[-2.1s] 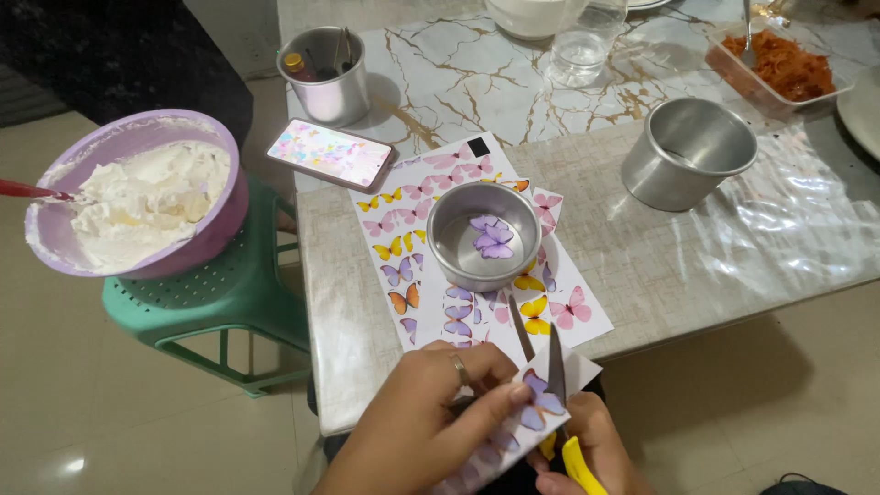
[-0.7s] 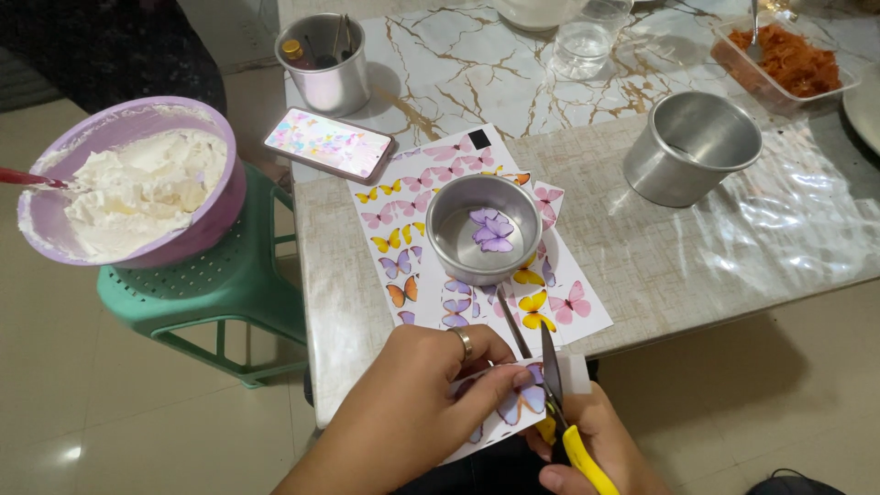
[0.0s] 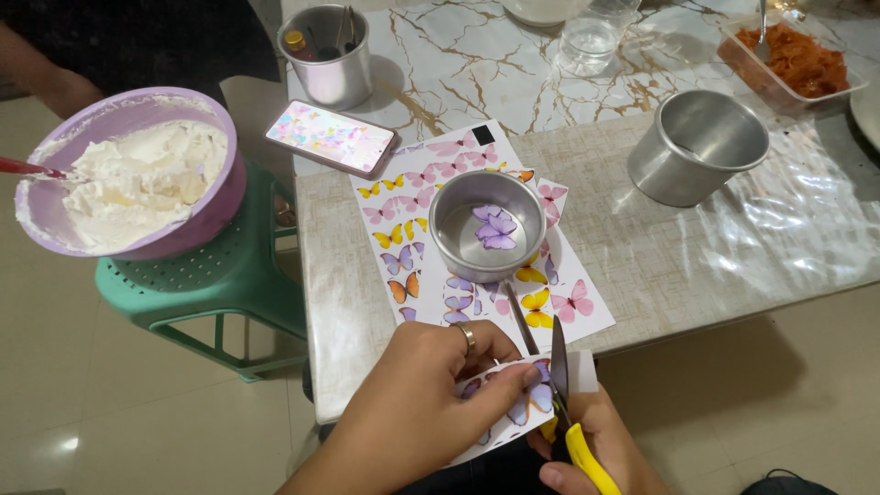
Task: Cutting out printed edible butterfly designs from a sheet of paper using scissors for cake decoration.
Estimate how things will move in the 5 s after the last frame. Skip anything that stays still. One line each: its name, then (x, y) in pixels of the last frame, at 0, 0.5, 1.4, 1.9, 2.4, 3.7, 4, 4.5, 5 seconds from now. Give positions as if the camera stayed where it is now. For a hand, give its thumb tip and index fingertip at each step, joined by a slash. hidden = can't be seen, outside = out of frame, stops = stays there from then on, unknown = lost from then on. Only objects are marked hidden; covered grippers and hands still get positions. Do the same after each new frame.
yellow-handled scissors: (562, 414) (559, 414) (560, 422) hidden hidden (552, 367) (558, 353) (547, 345) (555, 339)
paper strip of purple butterflies: (481, 417) (478, 418) (493, 421) (507, 433) (506, 434) (445, 337) (457, 330) (435, 307) (439, 267)
left hand: (529, 378)/(514, 377) (525, 381)/(510, 381) (535, 390)/(520, 392) (544, 391)/(533, 393) (542, 392)/(525, 401) (527, 338)/(506, 308) (462, 370)/(470, 405) (515, 310)/(509, 300) (511, 307)/(508, 298)
right hand: (553, 471)/(540, 434) (549, 471)/(532, 432) (534, 465)/(543, 387) unknown

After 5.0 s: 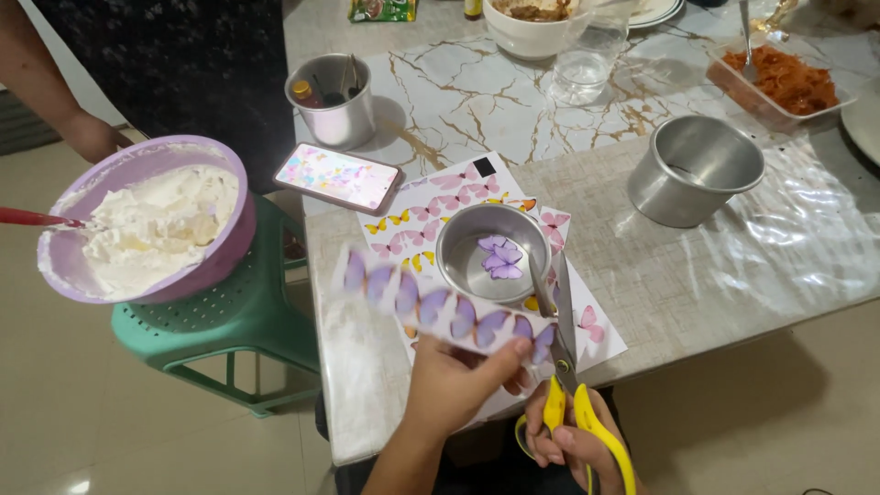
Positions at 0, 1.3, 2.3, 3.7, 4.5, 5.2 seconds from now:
yellow-handled scissors: (567, 374) (552, 384) (546, 385) (554, 397) stops
paper strip of purple butterflies: (447, 308) (429, 296) (434, 293) (437, 283) (437, 283) (469, 286)
left hand: (520, 347)/(517, 337) (507, 347)/(510, 351) (494, 341)/(500, 352) (502, 357)/(506, 363) (500, 357)/(501, 373) (477, 335)/(495, 351)
right hand: (564, 437)/(539, 423) (576, 457)/(518, 386) (568, 461)/(536, 430) (588, 472)/(548, 439) (580, 472)/(552, 440) (573, 470)/(540, 436)

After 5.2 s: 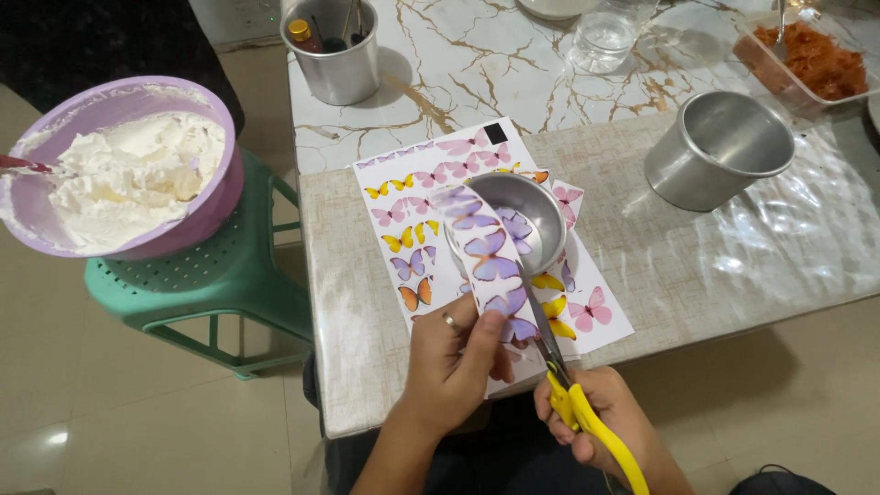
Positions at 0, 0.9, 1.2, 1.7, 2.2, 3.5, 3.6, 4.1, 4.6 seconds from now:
paper strip of purple butterflies: (488, 258) (501, 220) (501, 222) (521, 229) (531, 232) (557, 237) (556, 235) (561, 237) (551, 257)
left hand: (496, 312)/(512, 329) (502, 315)/(508, 335) (501, 315)/(506, 338) (509, 321)/(504, 349) (510, 323)/(506, 351) (519, 329)/(515, 347) (519, 329)/(511, 350) (524, 332)/(505, 361) (524, 336)/(509, 361)
right hand: (587, 455)/(544, 416) (595, 459)/(540, 414) (587, 460)/(543, 415) (597, 466)/(550, 418) (591, 464)/(563, 425) (582, 457)/(558, 416) (577, 458)/(560, 418) (613, 452)/(550, 411) (605, 457)/(570, 420)

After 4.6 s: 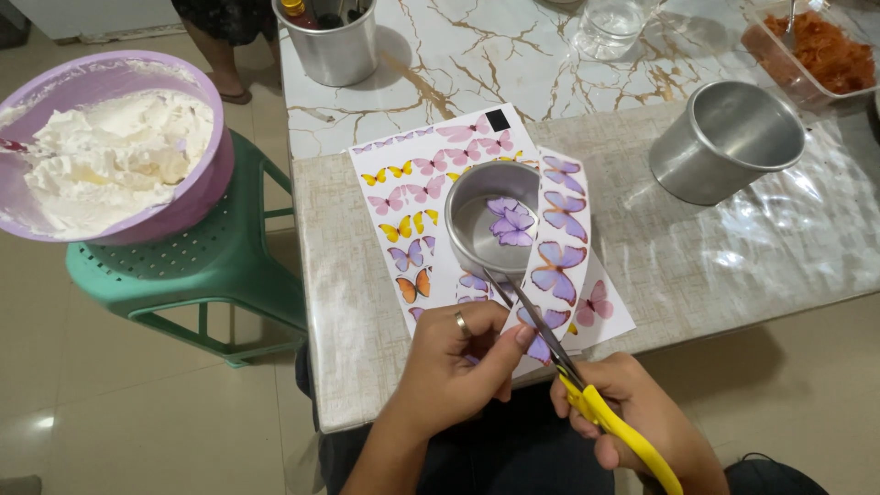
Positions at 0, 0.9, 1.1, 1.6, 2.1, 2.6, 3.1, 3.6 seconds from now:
paper strip of purple butterflies: (557, 252) (565, 252) (565, 253) (570, 251) (560, 252) (566, 242) (557, 252) (462, 286)
left hand: (528, 333)/(511, 359) (528, 338)/(520, 360) (530, 340)/(523, 358) (529, 338)/(518, 362) (527, 337)/(519, 360) (531, 339)/(518, 364) (526, 327)/(519, 335) (525, 334)/(528, 342)
right hand: (611, 459)/(571, 418) (617, 459)/(570, 420) (628, 455)/(564, 417) (603, 456)/(570, 420) (604, 454)/(572, 419) (619, 452)/(557, 414) (617, 459)/(563, 415) (622, 451)/(549, 406)

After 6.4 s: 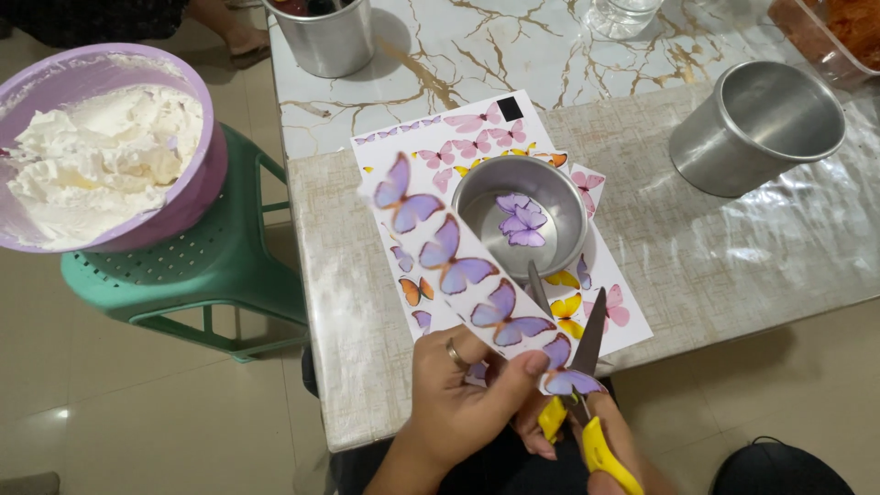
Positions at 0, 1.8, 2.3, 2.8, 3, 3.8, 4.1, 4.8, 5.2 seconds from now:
yellow-handled scissors: hidden hidden hidden hidden (563, 386) (555, 393) (564, 403) (577, 417) (590, 434)
paper strip of purple butterflies: (477, 281) (507, 256) (477, 267) (466, 322) (461, 324) (448, 336) (448, 329) (464, 340) (473, 352)
left hand: (536, 358)/(539, 353) (545, 349)/(509, 380) (548, 351)/(537, 382) (557, 361)/(561, 354) (555, 360)/(558, 350) (539, 371)/(545, 362) (538, 381)/(547, 381) (550, 420)/(564, 423) (557, 441)/(561, 446)

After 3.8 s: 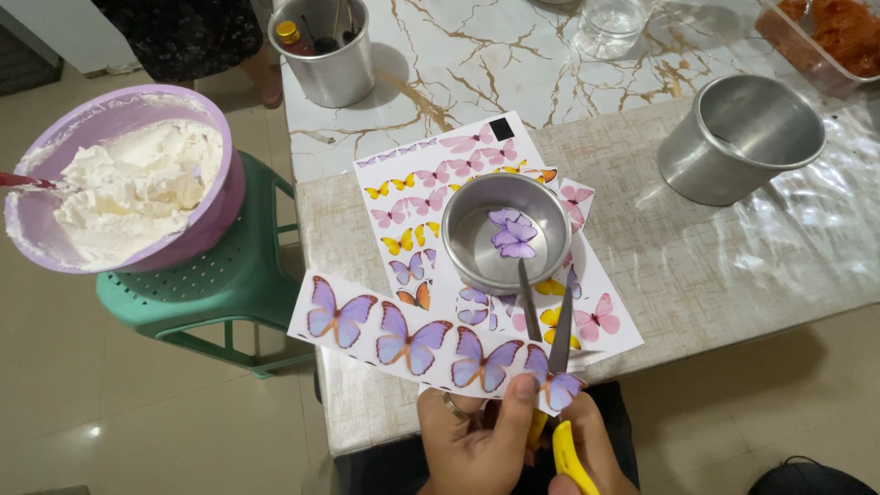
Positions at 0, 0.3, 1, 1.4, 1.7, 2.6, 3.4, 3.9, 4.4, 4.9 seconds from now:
yellow-handled scissors: (555, 406) (562, 414) (575, 429) (585, 444) (593, 438) (596, 390) (616, 410) (604, 398) stops
paper strip of purple butterflies: (440, 348) (440, 341) (451, 351) (459, 361) (480, 352) (581, 269) (598, 285) (581, 270) (570, 274) (582, 274)
left hand: (528, 380)/(533, 372) (525, 390)/(535, 390) (534, 426)/(549, 429) (540, 446)/(546, 452) (549, 447)/(543, 457) (558, 381)/(566, 384) (580, 405)/(589, 406) (558, 381)/(566, 382) (559, 379)/(569, 381) (554, 374)/(559, 371)
right hand: (573, 487)/(547, 386) (589, 492)/(527, 417) outside/(546, 430) outside/(558, 439) outside/(563, 443) (629, 493)/(559, 426) outside/(579, 433) outside/(557, 421) (646, 494)/(569, 427) outside/(569, 435)

